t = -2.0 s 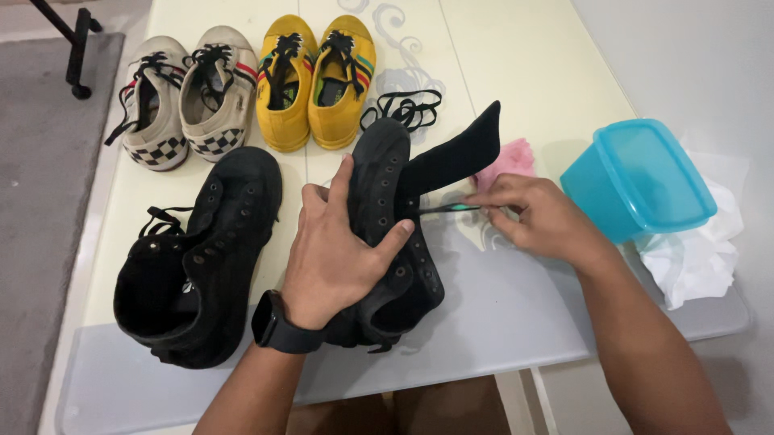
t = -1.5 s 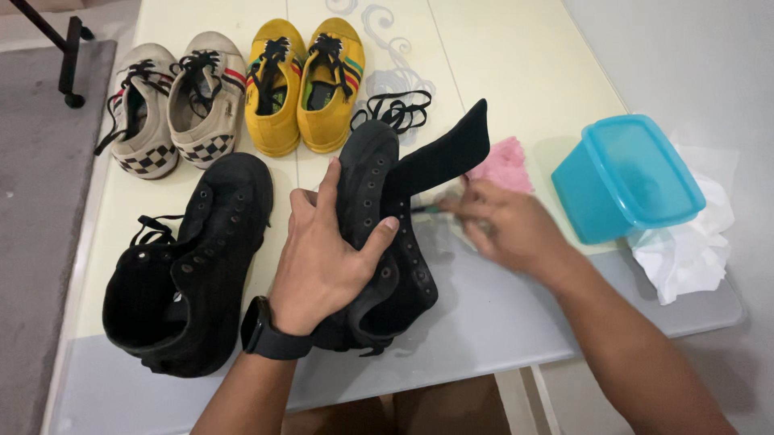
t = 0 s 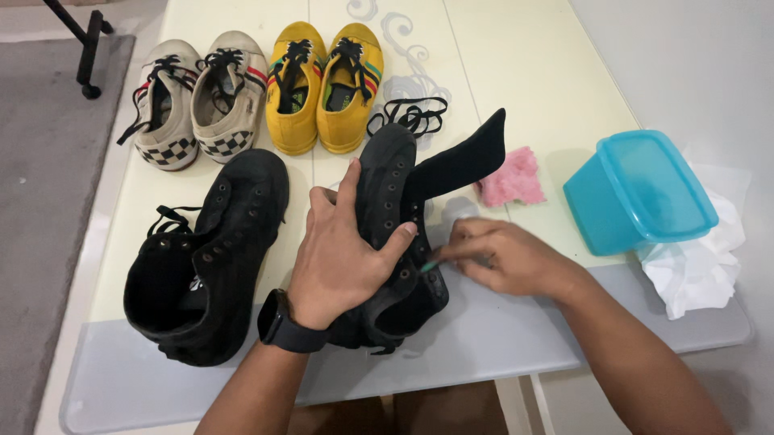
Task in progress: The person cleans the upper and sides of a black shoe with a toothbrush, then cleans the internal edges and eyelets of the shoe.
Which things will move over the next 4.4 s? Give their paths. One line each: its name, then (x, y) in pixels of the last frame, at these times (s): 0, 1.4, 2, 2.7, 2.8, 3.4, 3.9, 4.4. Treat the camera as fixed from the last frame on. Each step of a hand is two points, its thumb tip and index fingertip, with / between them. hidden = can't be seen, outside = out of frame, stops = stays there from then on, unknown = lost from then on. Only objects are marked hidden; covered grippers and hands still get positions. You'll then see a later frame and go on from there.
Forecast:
black and green toothbrush: (431, 265) (455, 280) (462, 272) (456, 271) (462, 254) (452, 256) (437, 259) (434, 252)
right hand: (463, 269)/(430, 267) (483, 279)/(450, 283) (487, 267)/(456, 275) (479, 268)/(453, 274) (482, 252)/(457, 256) (476, 255)/(448, 258) (464, 261)/(436, 258) (467, 258)/(436, 252)

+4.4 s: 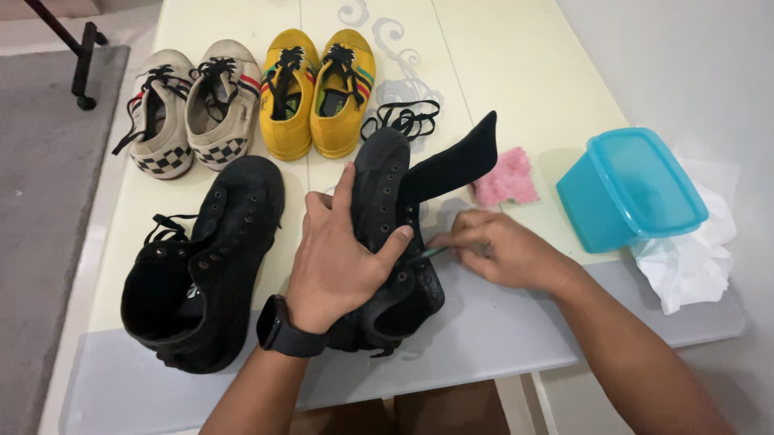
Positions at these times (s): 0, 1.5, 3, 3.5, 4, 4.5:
black and green toothbrush: (429, 253) (430, 273) (434, 239) (433, 240) (439, 236) (444, 209)
right hand: (461, 258)/(431, 253) (461, 275)/(434, 274) (464, 246)/(436, 238) (462, 247)/(434, 239) (469, 242)/(442, 236) (473, 228)/(450, 209)

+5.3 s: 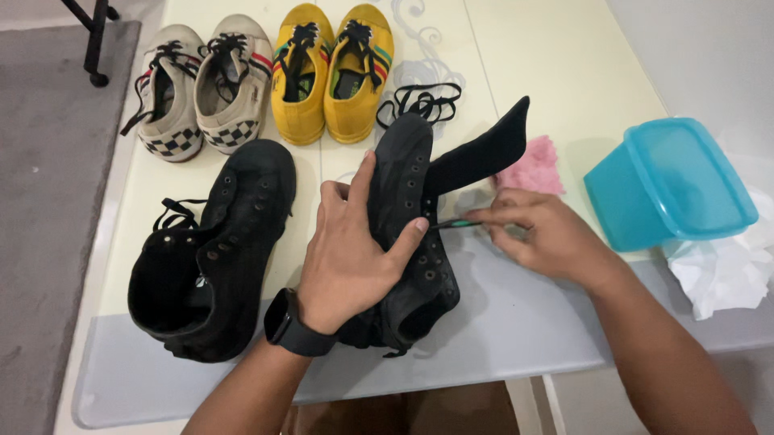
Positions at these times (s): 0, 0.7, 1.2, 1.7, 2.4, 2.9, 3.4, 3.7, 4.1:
black and green toothbrush: (461, 224) (482, 209) (487, 197) (488, 198) (489, 196) (487, 200) (483, 210) (483, 210) (481, 224)
right hand: (488, 238)/(463, 225) (513, 218)/(487, 211) (517, 209)/(489, 196) (513, 208)/(490, 197) (508, 206)/(490, 194) (508, 211)/(491, 200) (508, 219)/(485, 212) (505, 222)/(484, 218) (502, 229)/(480, 224)

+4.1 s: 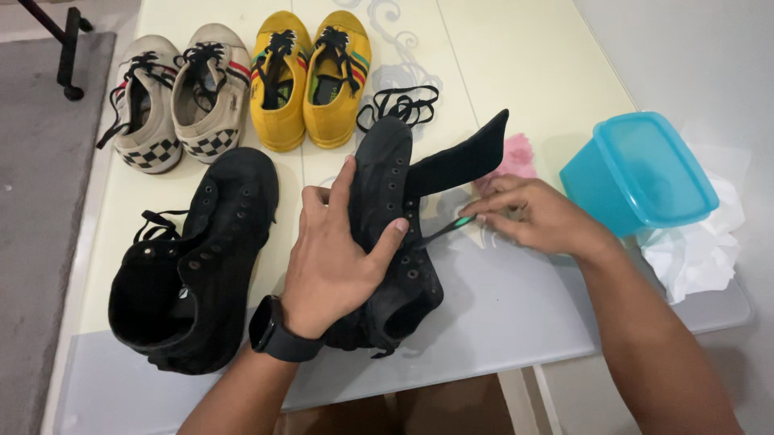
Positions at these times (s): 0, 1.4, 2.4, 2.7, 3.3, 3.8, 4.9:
black and green toothbrush: (462, 222) (466, 248) (429, 261) (435, 297) (435, 289) (442, 285) (442, 232)
right hand: (482, 226)/(461, 222) (482, 247)/(461, 250) (443, 274)/(426, 266) (446, 303)/(427, 308) (447, 298)/(426, 300) (458, 288)/(439, 287) (462, 242)/(442, 231)

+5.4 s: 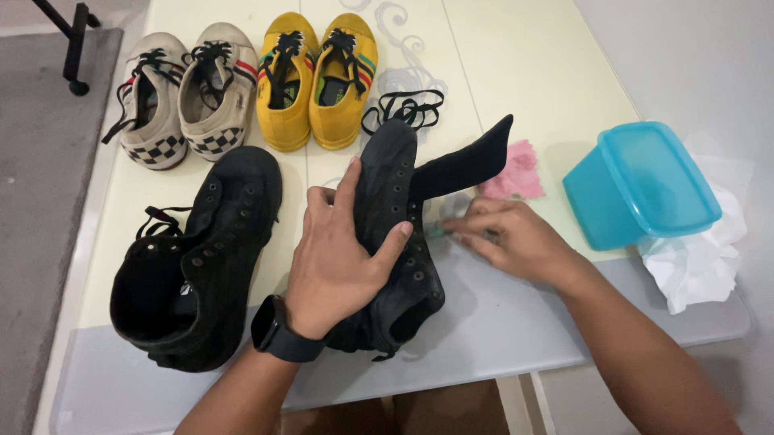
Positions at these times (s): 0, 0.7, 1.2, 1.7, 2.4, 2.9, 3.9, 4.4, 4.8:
black and green toothbrush: (439, 233) (443, 227) (464, 221) (470, 203) (469, 208) (470, 215) (464, 223) (463, 218) (462, 227)
right hand: (458, 246)/(439, 234) (474, 242)/(443, 228) (498, 228)/(465, 221) (501, 213)/(472, 204) (502, 217)/(472, 210) (500, 223)/(469, 216) (497, 229)/(464, 224) (496, 225)/(465, 219) (494, 234)/(462, 228)

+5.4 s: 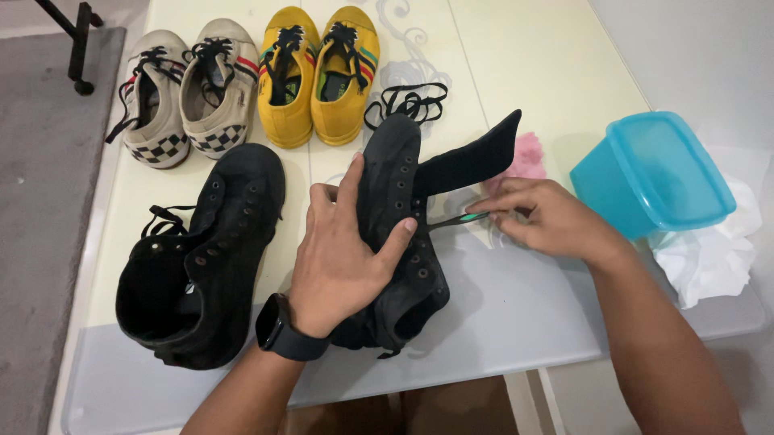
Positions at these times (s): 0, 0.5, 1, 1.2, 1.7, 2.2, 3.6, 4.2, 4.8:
black and green toothbrush: (470, 217) (475, 199) (463, 209) (445, 208) (447, 213) (446, 207) (449, 214) (436, 308) (460, 245)
left hand: (411, 228)/(356, 163) (411, 229)/(357, 163) (411, 230)/(357, 163) (413, 228)/(360, 160) (414, 232)/(393, 172) stops
right hand: (501, 225)/(468, 219) (505, 210)/(476, 198) (492, 221)/(465, 210) (479, 228)/(452, 210) (477, 229)/(450, 214) (481, 225)/(455, 209) (471, 226)/(452, 215) (458, 310)/(434, 312) (487, 253)/(456, 248)

